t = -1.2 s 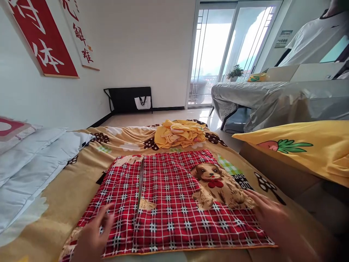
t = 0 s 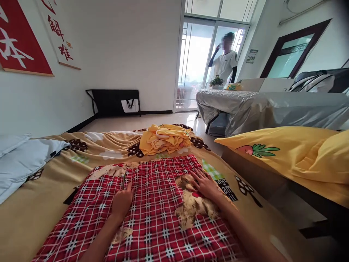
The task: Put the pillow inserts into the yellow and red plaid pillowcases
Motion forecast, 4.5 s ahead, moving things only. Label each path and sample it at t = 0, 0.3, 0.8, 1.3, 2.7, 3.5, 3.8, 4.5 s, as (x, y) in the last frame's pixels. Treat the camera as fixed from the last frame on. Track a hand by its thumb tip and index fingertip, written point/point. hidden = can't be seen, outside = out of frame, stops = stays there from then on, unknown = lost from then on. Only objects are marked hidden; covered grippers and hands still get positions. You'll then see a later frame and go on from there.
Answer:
left hand: (132, 188)/(130, 185) (126, 190)/(131, 185) (168, 165)/(169, 159) (143, 169)/(141, 164) (165, 204)/(165, 189) unknown
right hand: (190, 180)/(190, 172) (185, 161)/(186, 158) (185, 162)/(185, 157) (186, 162)/(185, 157) (174, 190)/(171, 178) (221, 225)/(215, 205) (197, 221)/(190, 209) outside

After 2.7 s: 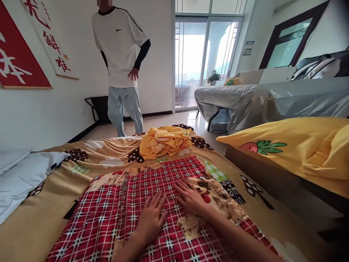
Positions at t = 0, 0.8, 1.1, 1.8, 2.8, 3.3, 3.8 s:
red plaid pillowcase: (158, 211) (158, 211) (158, 211) (157, 221) (151, 213) (160, 198) (159, 195)
right hand: (177, 196)/(173, 183) (231, 233)/(223, 210) (203, 230)/(196, 216) outside (92, 229)/(94, 217) (114, 182)/(118, 174) (97, 191)/(100, 182)

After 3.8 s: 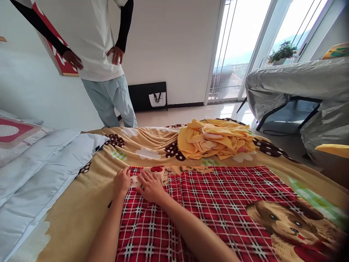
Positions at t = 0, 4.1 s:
red plaid pillowcase: (213, 213) outside
pink and grey patterned pillow insert: (16, 138) (123, 200)
right hand: (137, 187)/(138, 175) outside

